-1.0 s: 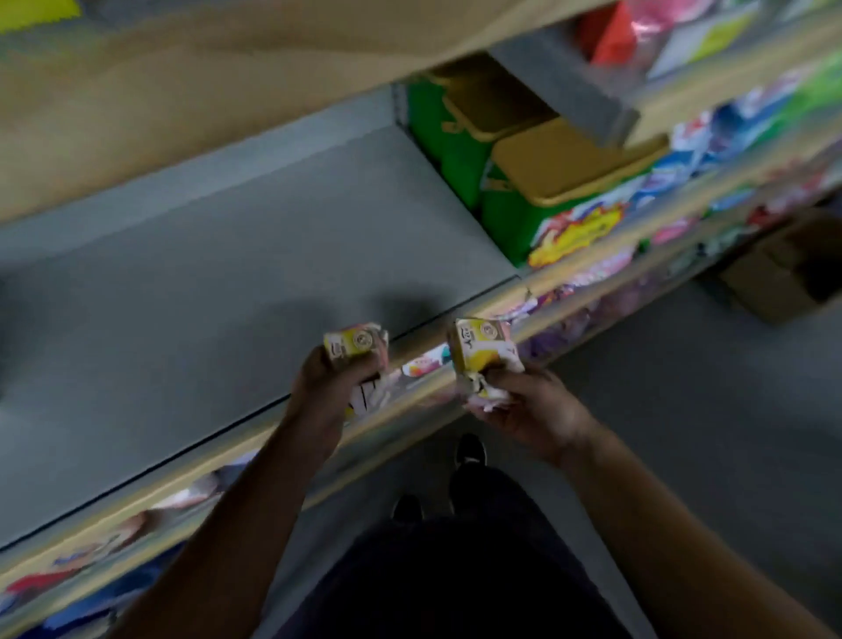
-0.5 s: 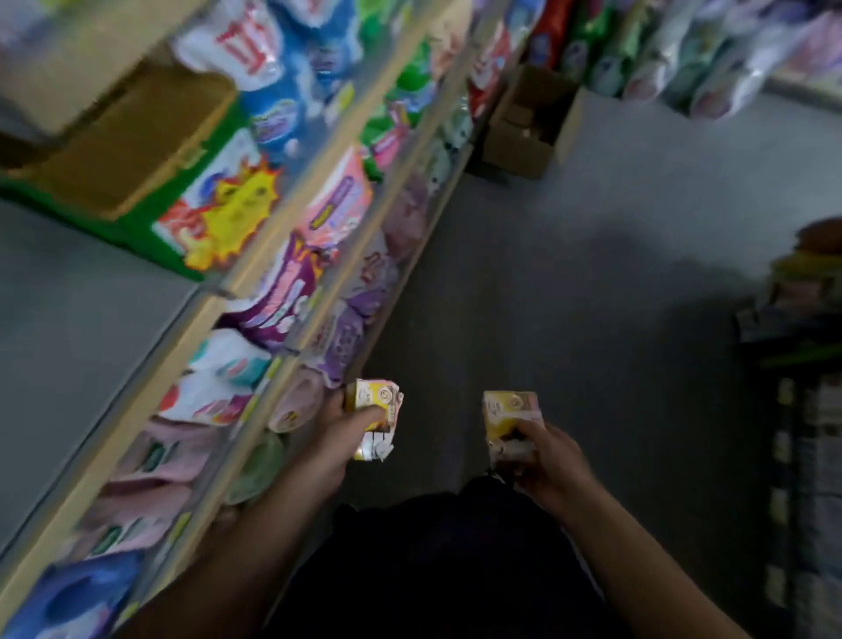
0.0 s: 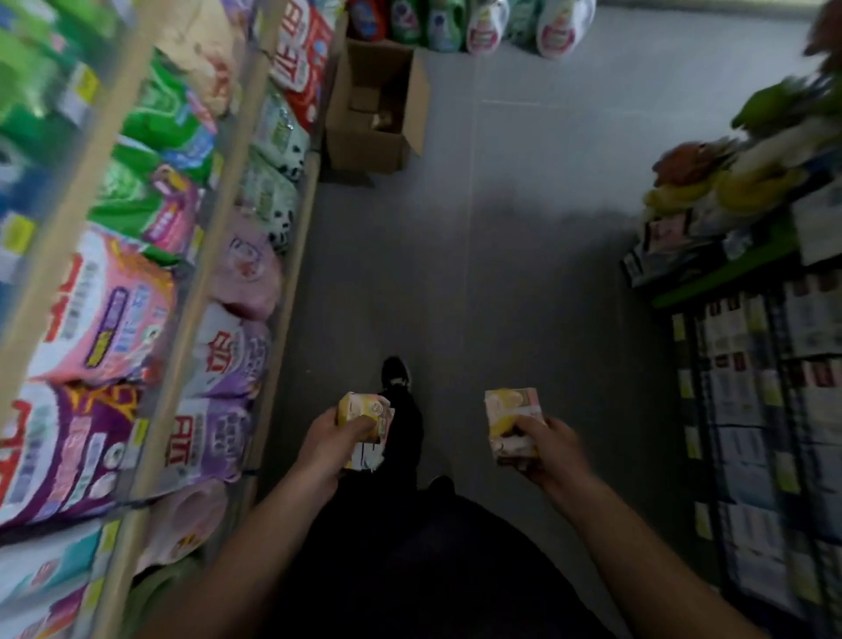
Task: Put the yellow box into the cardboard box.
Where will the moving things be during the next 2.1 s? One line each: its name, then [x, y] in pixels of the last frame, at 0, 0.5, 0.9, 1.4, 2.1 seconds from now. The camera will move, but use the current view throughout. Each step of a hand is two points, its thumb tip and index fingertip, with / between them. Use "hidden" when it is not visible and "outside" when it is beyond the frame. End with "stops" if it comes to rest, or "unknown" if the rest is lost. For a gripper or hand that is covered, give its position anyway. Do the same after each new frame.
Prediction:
crumpled yellow and white box: [366, 428] [453, 155] [476, 56] outside [391, 3]
yellow and white box: [513, 422] [557, 215] [570, 78] outside outside
left hand: [369, 421]/[368, 417] [456, 159]/[458, 151] [482, 47]/[473, 55] outside outside/[385, 7]
right hand: [512, 424]/[511, 424] [554, 211]/[557, 219] [569, 73]/[571, 84] outside outside

